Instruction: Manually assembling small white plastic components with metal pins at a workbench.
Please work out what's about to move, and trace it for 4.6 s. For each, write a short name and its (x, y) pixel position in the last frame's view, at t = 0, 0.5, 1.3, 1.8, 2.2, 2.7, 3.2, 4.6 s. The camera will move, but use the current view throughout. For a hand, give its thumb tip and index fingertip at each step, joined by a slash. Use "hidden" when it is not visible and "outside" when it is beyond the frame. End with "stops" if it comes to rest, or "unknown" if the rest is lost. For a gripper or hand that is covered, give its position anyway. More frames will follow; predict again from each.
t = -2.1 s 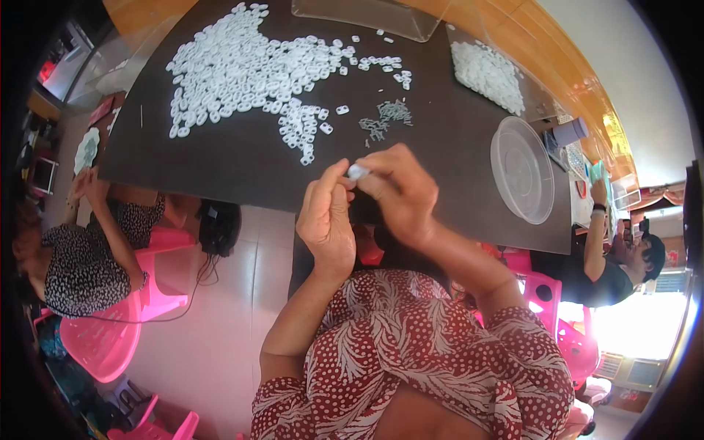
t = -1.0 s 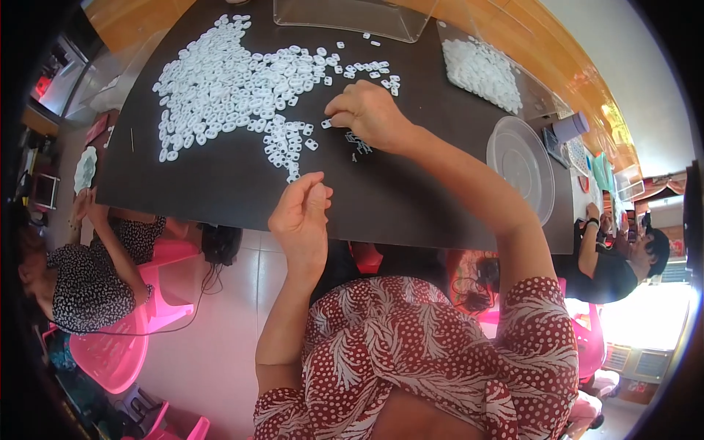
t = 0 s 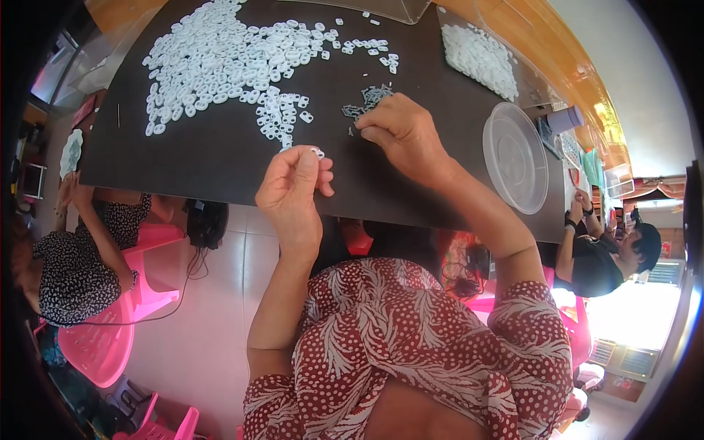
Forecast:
small white plastic insert: (318, 153) (314, 160) (317, 148) hidden hidden hidden (323, 161) (310, 176)
small grey metal spring pin: hidden hidden hidden hidden hidden hidden (332, 157) (321, 169)
left hand: (310, 153)/(315, 148) (306, 158)/(309, 150) (320, 147)/(315, 139) (332, 140)/(331, 135) (336, 128)/(339, 130) (336, 123)/(333, 118) (322, 158)/(326, 154) (311, 171)/(312, 166)
right hand: (368, 133)/(363, 128) (356, 127)/(352, 119) (344, 128)/(347, 126) (346, 134)/(349, 139) (368, 131)/(372, 128) (381, 126)/(382, 122) (344, 156)/(342, 150) (330, 166)/(331, 166)

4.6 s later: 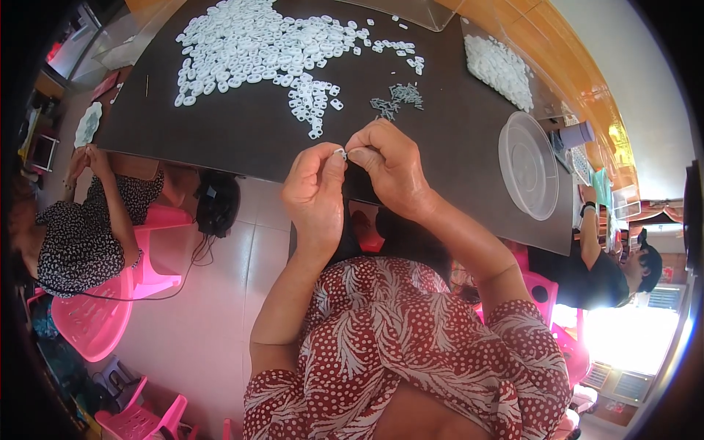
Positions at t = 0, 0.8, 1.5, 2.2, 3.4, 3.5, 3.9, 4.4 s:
white oval two-hole plastic shell: hidden hidden hidden (330, 76) (359, 148) (361, 148) (354, 147) (347, 151)
left hand: (337, 154)/(339, 149) (337, 148)/(339, 136) (338, 148)/(340, 138) (337, 148)/(336, 136) (338, 157)/(339, 148) (338, 159)/(339, 150) (342, 168)/(341, 154) (338, 169)/(337, 156)
right hand: (356, 152)/(357, 151) (352, 142)/(352, 142) (326, 69)/(315, 65) (335, 77)/(335, 69) (364, 135)/(357, 143) (365, 137)/(355, 142) (362, 146)/(351, 138) (357, 148)/(349, 144)

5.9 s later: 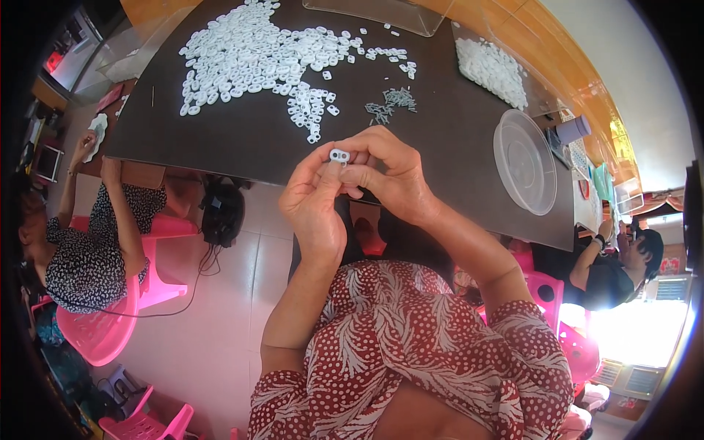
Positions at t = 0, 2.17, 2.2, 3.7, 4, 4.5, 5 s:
small white plastic insert: (340, 164) (337, 179) (337, 177) hidden hidden hidden hidden
white oval two-hole plastic shell: (340, 156) (336, 171) (337, 170) (456, 52) (519, 25) hidden hidden
left hand: (332, 161)/(333, 144) (323, 175)/(327, 161) (323, 175)/(327, 161) (343, 133)/(348, 124) (368, 132)/(363, 128) (354, 134)/(358, 128) (326, 108)/(328, 103)
right hand: (348, 169)/(340, 152) (337, 182)/(341, 162) (337, 182)/(341, 161) (466, 58)/(469, 52) (515, 24)/(520, 24) (458, 57)/(457, 51) (379, 128)/(380, 125)

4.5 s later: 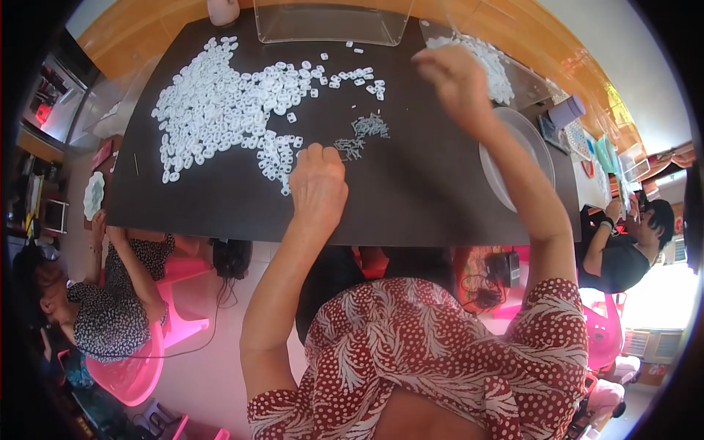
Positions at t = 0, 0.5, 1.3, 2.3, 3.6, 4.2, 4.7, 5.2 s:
small white plastic insert: (292, 117) (292, 117) hidden (312, 188) (309, 204) (311, 207) (314, 203) (314, 186)
small grey metal spring pin: hidden hidden hidden (325, 186) (314, 199) (315, 201) (319, 191) (321, 182)
left hand: (331, 172)/(333, 166) (295, 156)/(295, 151) (290, 119)/(294, 115) (313, 187)/(314, 182) (310, 207)/(308, 199) (312, 212)/(308, 199) (316, 205)/(313, 195) (314, 190)/(307, 177)
right hand: (424, 69)/(422, 63) (355, 161)/(354, 159) (356, 156)/(356, 149) (335, 185)/(329, 175) (322, 202)/(317, 190) (325, 204)/(322, 195) (325, 195)/(325, 197) (310, 107)/(299, 101)

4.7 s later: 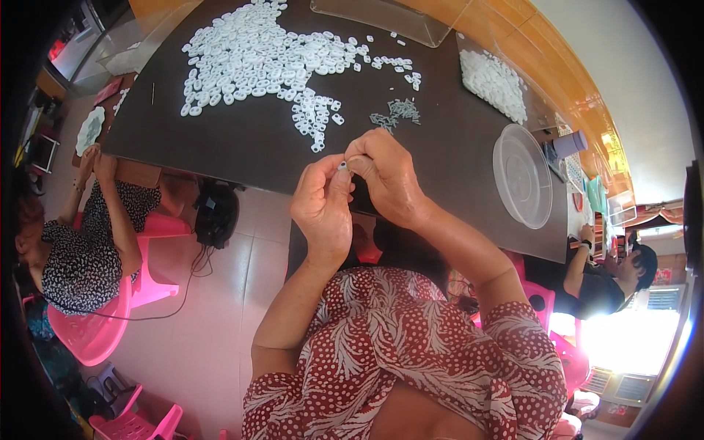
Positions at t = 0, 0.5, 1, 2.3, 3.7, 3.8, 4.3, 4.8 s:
small white plastic insert: (342, 166) (342, 151) (344, 157) (337, 151) (347, 183) stops
small grey metal spring pin: (349, 156) (352, 149) (353, 153) (346, 148) (352, 179) (352, 179) hidden hidden
white oval two-hole plastic shell: hidden hidden hidden (361, 115) (358, 170) (357, 170) (351, 176) (352, 177)
left hand: (345, 168)/(343, 158) (343, 155)/(338, 141) (345, 160)/(343, 149) (340, 155)/(335, 138) (348, 186)/(343, 171) stops
right hand: (356, 160)/(357, 161) (351, 79)/(341, 70) (356, 80)/(331, 75) (368, 116)/(357, 108) (367, 170)/(359, 167) (367, 171)/(358, 167) (363, 177)/(356, 170) (362, 179)/(356, 172)

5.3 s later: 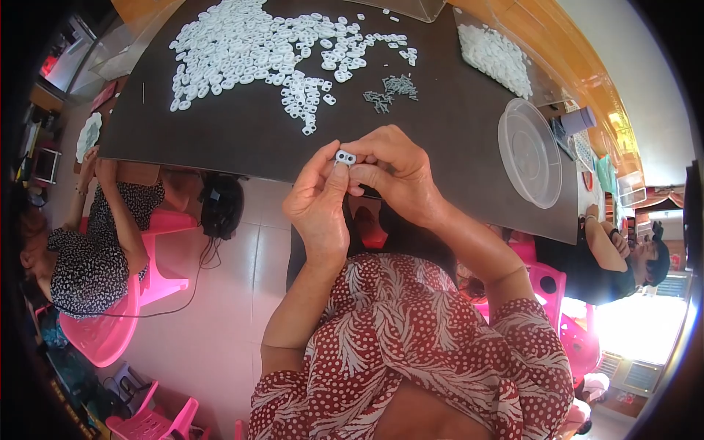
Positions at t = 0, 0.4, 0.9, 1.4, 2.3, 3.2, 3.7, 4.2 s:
small white plastic insert: (343, 165) (347, 165) (348, 165) (346, 171) (338, 170) (329, 175) (327, 174) (339, 170)
white oval two-hole plastic shell: (345, 157) (345, 155) (344, 157) (345, 163) (337, 162) (327, 167) (326, 166) (338, 164)
left hand: (343, 164)/(336, 143) (334, 160)/(332, 144) (335, 164)/(334, 146) (335, 169)/(335, 152) (327, 170)/(327, 157) (315, 172)/(316, 157) (315, 175)/(314, 157) (325, 170)/(327, 156)
right hand: (358, 170)/(350, 153) (357, 168)/(349, 146) (357, 170)/(350, 148) (355, 177)/(352, 153) (343, 171)/(343, 147) (335, 179)/(333, 155) (332, 174)/(334, 154) (343, 171)/(346, 152)

